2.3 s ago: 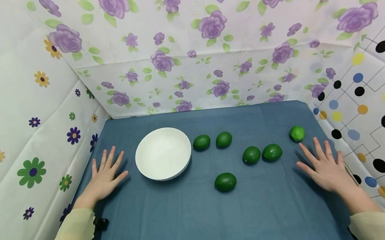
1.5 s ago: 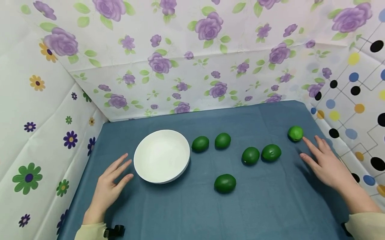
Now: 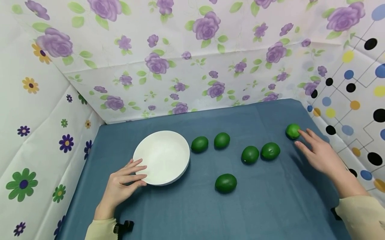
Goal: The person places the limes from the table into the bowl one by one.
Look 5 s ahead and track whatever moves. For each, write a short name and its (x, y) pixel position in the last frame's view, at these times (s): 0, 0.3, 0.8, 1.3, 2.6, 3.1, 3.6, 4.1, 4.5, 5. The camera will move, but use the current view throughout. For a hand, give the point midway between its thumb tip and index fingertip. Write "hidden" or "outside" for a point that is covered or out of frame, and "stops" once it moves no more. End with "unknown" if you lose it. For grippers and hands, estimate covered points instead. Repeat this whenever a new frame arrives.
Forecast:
right hand: (291, 135) (291, 132) (286, 126) stops

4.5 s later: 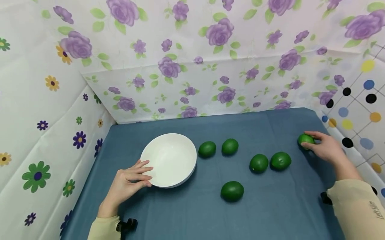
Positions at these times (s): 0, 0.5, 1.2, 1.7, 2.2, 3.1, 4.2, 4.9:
small bright green lime: (306, 141) (306, 141) (304, 137) (295, 134) (287, 133) (267, 135) (238, 138) (218, 140)
right hand: (298, 136) (299, 135) (296, 131) (289, 129) (280, 129) (260, 131) (233, 135) (213, 138)

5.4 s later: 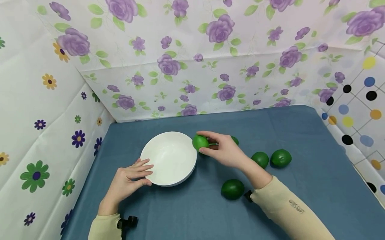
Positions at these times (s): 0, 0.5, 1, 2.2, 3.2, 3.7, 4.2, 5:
small bright green lime: (201, 143) (184, 150) (176, 154) (168, 163) (162, 165) stops
right hand: (196, 141) (180, 149) (172, 153) (161, 162) (159, 164) (160, 164) (160, 162) (163, 160)

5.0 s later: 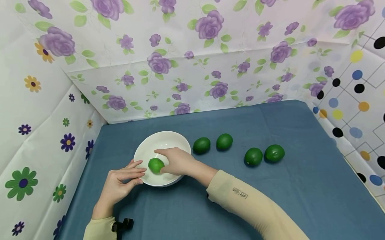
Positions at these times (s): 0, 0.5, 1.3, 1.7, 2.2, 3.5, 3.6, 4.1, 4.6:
right hand: (156, 160) (160, 156) (174, 149) (192, 146) (212, 148) (249, 145) (250, 145) (259, 144) (266, 144)

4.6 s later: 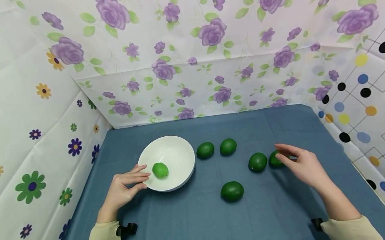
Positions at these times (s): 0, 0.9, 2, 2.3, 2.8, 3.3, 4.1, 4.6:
right hand: (270, 148) (272, 156) (270, 156) stops

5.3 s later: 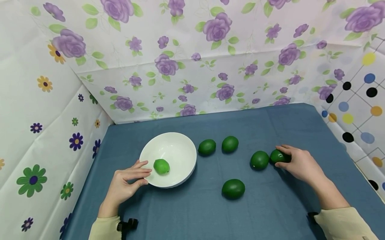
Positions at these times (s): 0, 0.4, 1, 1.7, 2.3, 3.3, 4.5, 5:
dark green lime: (280, 157) (280, 157) (280, 157) (281, 157) (287, 154) (270, 146) (238, 146) (228, 147)
right hand: (271, 154) (270, 154) (271, 154) (271, 154) (277, 151) (263, 143) (231, 144) (222, 145)

